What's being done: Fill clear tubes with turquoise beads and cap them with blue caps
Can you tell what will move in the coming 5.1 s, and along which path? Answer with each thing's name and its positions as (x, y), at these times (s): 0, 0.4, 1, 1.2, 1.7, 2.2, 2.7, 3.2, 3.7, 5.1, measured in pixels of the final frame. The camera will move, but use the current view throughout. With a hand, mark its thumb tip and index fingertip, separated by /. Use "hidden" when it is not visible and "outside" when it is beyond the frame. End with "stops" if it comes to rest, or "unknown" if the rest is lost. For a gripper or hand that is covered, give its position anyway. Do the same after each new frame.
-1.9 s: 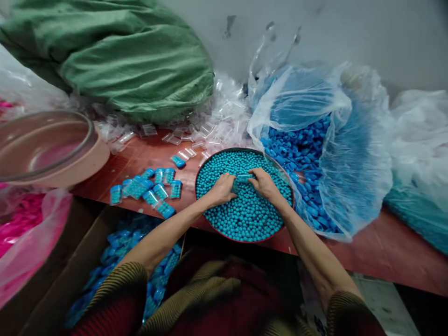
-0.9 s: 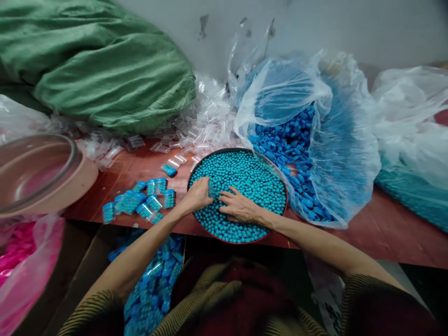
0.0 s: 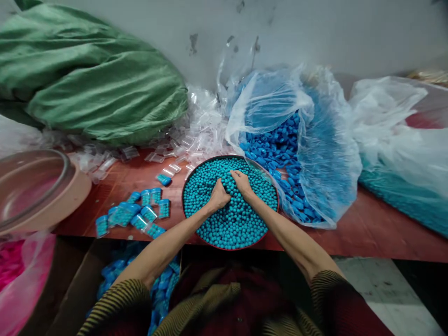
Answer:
clear tube of turquoise beads: hidden hidden hidden hidden (227, 188) (226, 195) (223, 195) (223, 198) (223, 200) (222, 206)
blue cap: hidden hidden hidden hidden hidden (237, 178) (237, 175) (229, 191) (226, 198) (223, 201)
left hand: (229, 196)/(225, 179) (233, 195)/(228, 179) (235, 198)/(224, 179) (235, 198)/(225, 179) (233, 200)/(222, 178) (229, 199)/(227, 192) (226, 197)/(223, 194) (224, 200)/(222, 198) (225, 202)/(224, 196) (226, 209)/(226, 193)
right hand: (230, 168)/(226, 175) (243, 173)/(238, 170) (253, 153)/(253, 153) (257, 163)/(255, 164) (239, 151)/(239, 150) (242, 176)/(238, 173) (234, 178)/(235, 175) (232, 194)/(229, 188) (232, 201)/(224, 195) (229, 201)/(229, 183)

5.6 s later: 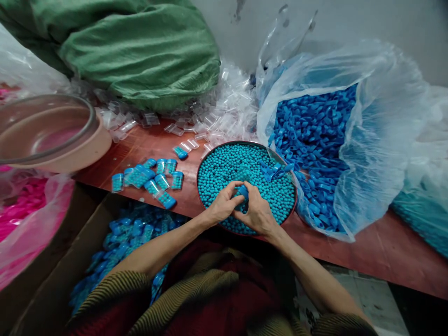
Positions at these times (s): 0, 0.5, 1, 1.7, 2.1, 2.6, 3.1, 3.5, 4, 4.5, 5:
clear tube of turquoise beads: (241, 198) (235, 199) (211, 197) (177, 194) stops
clear tube of turquoise beads: hidden (242, 177) (242, 177) (244, 177) (243, 175) (241, 178) (241, 182) (240, 184) (239, 187) (240, 188) (237, 194)
blue cap: (242, 190) (234, 191) (215, 191) (186, 192) stops
blue cap: hidden hidden (265, 170) (262, 177) (264, 173) (255, 176) (248, 179) (245, 180) (242, 185) (241, 181) (236, 185)
left hand: (244, 198)/(245, 186) (240, 195)/(241, 189) (204, 176)/(205, 169) (243, 182)/(242, 176) (242, 182)/(241, 176) (239, 182)/(238, 179) (239, 186)/(240, 180) (243, 188)/(244, 172) (242, 189)/(243, 181) (242, 189)/(244, 174) (242, 189)/(242, 185)
right hand: (231, 207)/(241, 181) (227, 209)/(233, 184) (268, 172)/(264, 167) (260, 181)/(256, 176) (263, 177)/(260, 169) (255, 180)/(251, 176) (252, 182)/(249, 182) (248, 183)/(247, 186) (251, 192)/(245, 188) (231, 201)/(241, 174) (225, 202)/(237, 180)

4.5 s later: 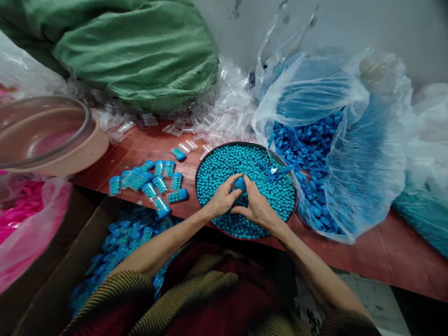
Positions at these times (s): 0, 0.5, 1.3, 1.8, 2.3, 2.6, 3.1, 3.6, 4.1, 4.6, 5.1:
clear tube of turquoise beads: (239, 190) (236, 196) (165, 182) stops
clear tube of turquoise beads: hidden hidden (243, 175) (241, 174) (240, 176) (240, 179) (243, 181) (241, 185) (242, 184) (242, 193) (233, 194)
blue cap: (240, 183) (235, 188) (171, 175) stops
blue cap: hidden hidden (267, 170) (264, 171) (258, 176) (245, 177) (247, 178) (244, 182) (245, 181) (243, 184) (231, 186)
left hand: (241, 191)/(243, 176) (242, 191)/(241, 187) (244, 181)/(243, 172) (241, 180)/(242, 176) (240, 180)/(240, 180) (243, 181)/(244, 177) (248, 182)/(248, 172) (245, 186)/(246, 178) (244, 188)/(244, 172) (246, 188)/(247, 179) (232, 190)/(235, 181)
right hand: (230, 204)/(240, 176) (224, 204)/(236, 182) (268, 173)/(270, 169) (268, 176)/(266, 170) (261, 179)/(260, 176) (248, 181)/(242, 178) (252, 180)/(244, 177) (251, 190)/(241, 185) (248, 185)/(245, 174) (231, 200)/(244, 177) (228, 203)/(235, 181)

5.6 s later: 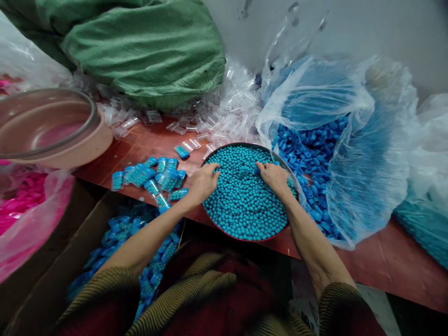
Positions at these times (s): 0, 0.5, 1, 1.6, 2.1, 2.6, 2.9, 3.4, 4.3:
clear tube of turquoise beads: (244, 171) (246, 173) (242, 173) (243, 176) (244, 178) (243, 184) (242, 187) (246, 189) (176, 179)
blue cap: (258, 167) (262, 171) (255, 170) (248, 173) (248, 174) (246, 181) (246, 185) (248, 181) (181, 175)
left hand: (217, 172)/(219, 166) (248, 177)/(246, 173) (242, 175)/(244, 173) (245, 180)/(247, 171) (247, 182)/(249, 168) (247, 187)/(249, 178) (248, 192)/(249, 183) (249, 190)/(251, 174) (179, 181)/(177, 171)
right hand: (257, 162)/(263, 170) (261, 174)/(258, 166) (257, 173)/(251, 167) (249, 175)/(247, 178) (253, 177)/(250, 178) (249, 186)/(245, 187) (256, 187)/(252, 180) (235, 199)/(246, 173) (245, 198)/(247, 183)

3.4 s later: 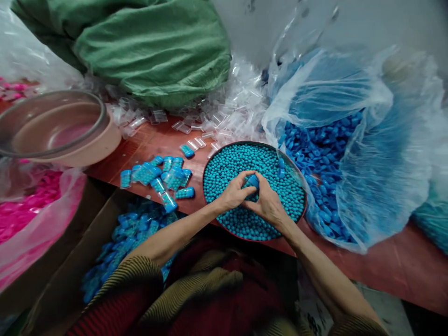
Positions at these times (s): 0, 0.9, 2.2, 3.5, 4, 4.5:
clear tube of turquoise beads: (251, 189) (181, 178) hidden hidden hidden hidden
blue cap: (253, 180) (187, 174) hidden hidden hidden hidden
bead tube with blue cap: (187, 150) (187, 150) (174, 152) (172, 161) stops
bunch of empty clear tubes: (234, 112) (234, 112) (234, 112) (239, 121) (248, 134) (253, 155)
left hand: (254, 189)/(256, 174) (184, 180)/(182, 170) (187, 161)/(189, 162) unknown
right hand: (239, 199)/(252, 172) (251, 198)/(252, 182) (238, 172)/(240, 175) (247, 111)/(246, 111) (257, 126)/(255, 121) (268, 146)/(260, 142)

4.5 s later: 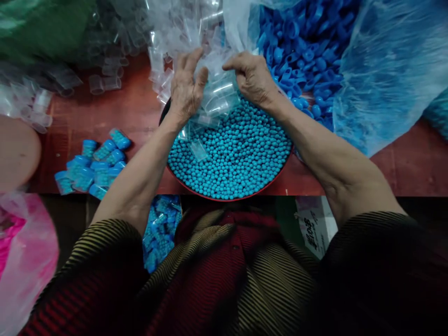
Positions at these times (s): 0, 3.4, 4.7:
bunch of empty clear tubes: (217, 93) (206, 104) (206, 104)
left hand: (207, 70)/(204, 49) (186, 193)/(189, 196) (223, 133)/(224, 136)
right hand: (234, 71)/(221, 67) (274, 222)/(277, 233) (237, 134)/(235, 131)

